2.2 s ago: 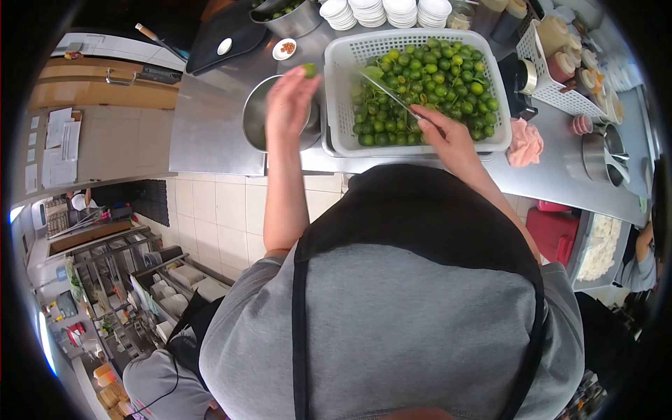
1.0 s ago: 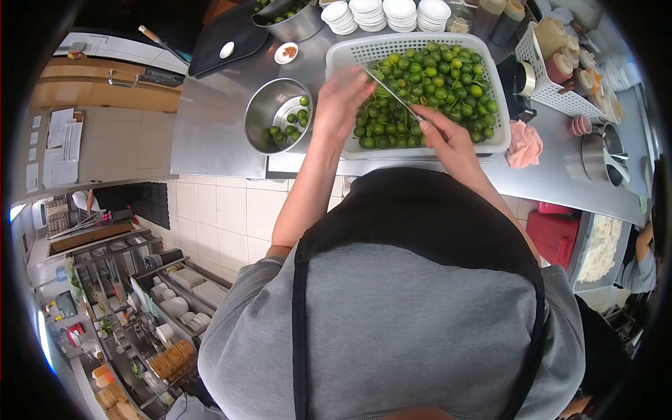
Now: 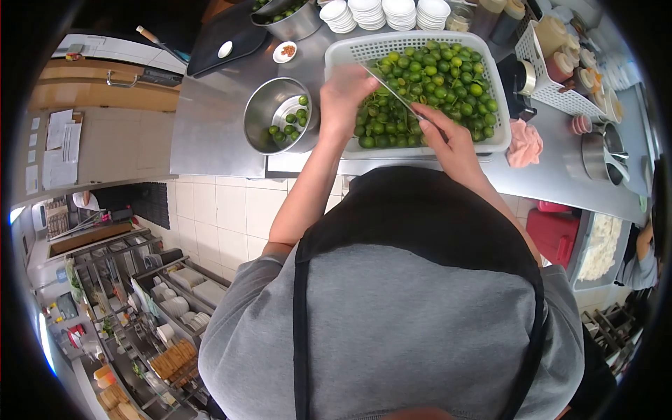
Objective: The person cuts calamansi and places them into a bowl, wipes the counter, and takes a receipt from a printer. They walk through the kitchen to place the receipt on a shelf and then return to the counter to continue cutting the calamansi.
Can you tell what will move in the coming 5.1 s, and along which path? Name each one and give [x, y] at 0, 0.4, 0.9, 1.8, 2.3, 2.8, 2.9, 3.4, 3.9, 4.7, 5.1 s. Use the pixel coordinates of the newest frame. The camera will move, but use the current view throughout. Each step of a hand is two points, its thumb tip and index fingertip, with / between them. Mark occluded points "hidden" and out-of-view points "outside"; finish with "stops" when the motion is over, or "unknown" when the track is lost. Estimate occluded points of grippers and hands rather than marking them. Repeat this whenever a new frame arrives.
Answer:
small kitchen knife: [404, 103] [403, 102] [412, 97] [405, 95] [403, 97] [419, 86] [418, 90] [409, 95] [403, 102] [424, 95] [424, 97]
left hand: [372, 79]/[368, 70] [353, 73]/[357, 71] [356, 110]/[350, 105] [365, 82]/[365, 70] [369, 77]/[369, 68] [372, 76]/[373, 67] [371, 74]/[372, 65] [365, 73]/[366, 64] [368, 73]/[364, 64] [319, 94]/[317, 86] [370, 101]/[368, 90]
right hand: [423, 122]/[418, 106] [421, 116]/[414, 102] [432, 117]/[428, 103] [427, 114]/[421, 98] [424, 116]/[415, 99] [433, 106]/[426, 92] [432, 108]/[425, 89] [427, 115]/[420, 99] [424, 120]/[416, 103] [439, 114]/[434, 101] [440, 116]/[436, 101]

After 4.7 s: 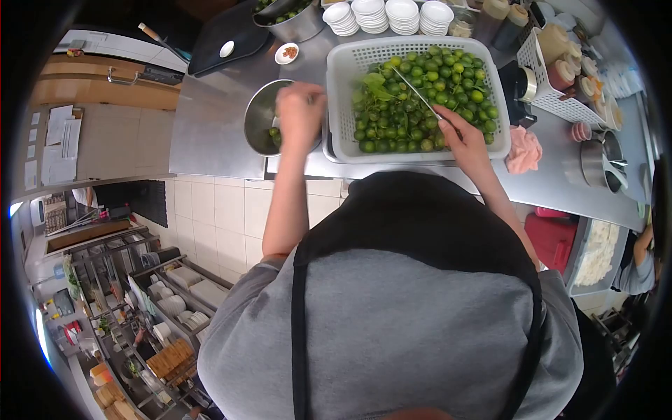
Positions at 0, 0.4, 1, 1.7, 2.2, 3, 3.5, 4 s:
small kitchen knife: [425, 102] [426, 104] [409, 104] [419, 102] [404, 114] [416, 109] [416, 104] [409, 106]
green calamansi: hidden [378, 101] [364, 81] [367, 83] [339, 82] [299, 82] hidden hidden
left hand: [320, 98]/[318, 90] [372, 106]/[370, 95] [353, 77]/[356, 66] [355, 81]/[360, 66] [364, 83]/[361, 73] [301, 80]/[297, 73] [391, 116]/[389, 105] [364, 83]/[365, 72]
right hand: [440, 121]/[436, 107] [441, 123]/[437, 108] [426, 125]/[418, 108] [433, 121]/[427, 106] [423, 131]/[416, 111] [433, 127]/[428, 111] [435, 123]/[431, 107] [426, 126]/[420, 109]

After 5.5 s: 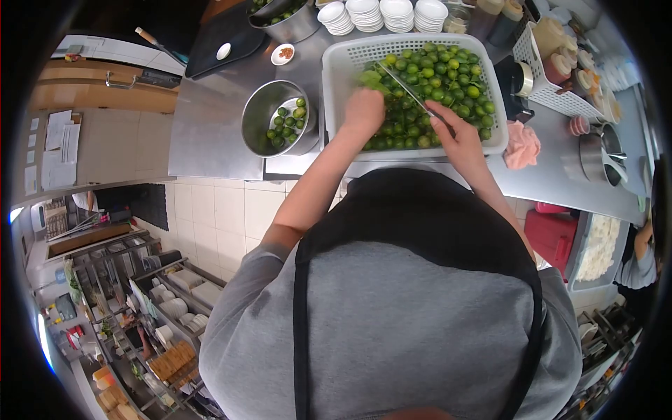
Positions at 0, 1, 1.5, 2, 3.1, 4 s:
small kitchen knife: [416, 99] [402, 103] [405, 102] [415, 93] stops
green calamansi: hidden [370, 83] [368, 83] [391, 86] hidden hidden
left hand: [379, 103]/[374, 103] [367, 85]/[367, 75] [367, 78]/[368, 69] [388, 91]/[385, 79] [333, 88]/[330, 83] [357, 77]/[365, 65]
right hand: [434, 117]/[431, 102] [419, 121]/[412, 109] [424, 120]/[418, 101] [427, 111]/[421, 95] [434, 115]/[430, 102] [434, 117]/[429, 102]

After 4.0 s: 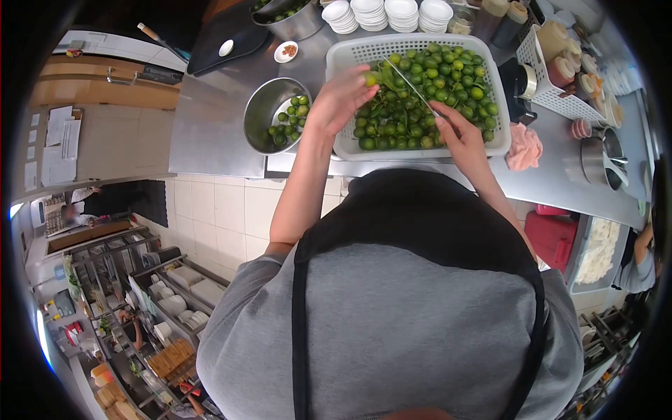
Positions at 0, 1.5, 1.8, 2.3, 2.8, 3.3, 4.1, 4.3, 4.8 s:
small kitchen knife: [421, 98] [401, 103] [420, 103] [429, 100] [401, 104] [404, 101] [405, 101] [404, 99] [416, 100]
green calamansi: [370, 79] [374, 88] [284, 86] hidden hidden hidden hidden hidden hidden
left hand: [361, 76]/[369, 64] [364, 82]/[365, 77] [288, 84]/[281, 76] [392, 89]/[389, 78] [365, 79]/[364, 69] [376, 80]/[373, 71] [383, 89]/[378, 79] [380, 89]/[379, 79] [333, 107]/[332, 97]
right hand: [438, 118]/[433, 103] [419, 119]/[412, 102] [438, 122]/[433, 106] [447, 120]/[443, 106] [419, 122]/[413, 107] [422, 119]/[416, 105] [421, 120]/[415, 106] [420, 116]/[413, 101] [434, 121]/[430, 107]

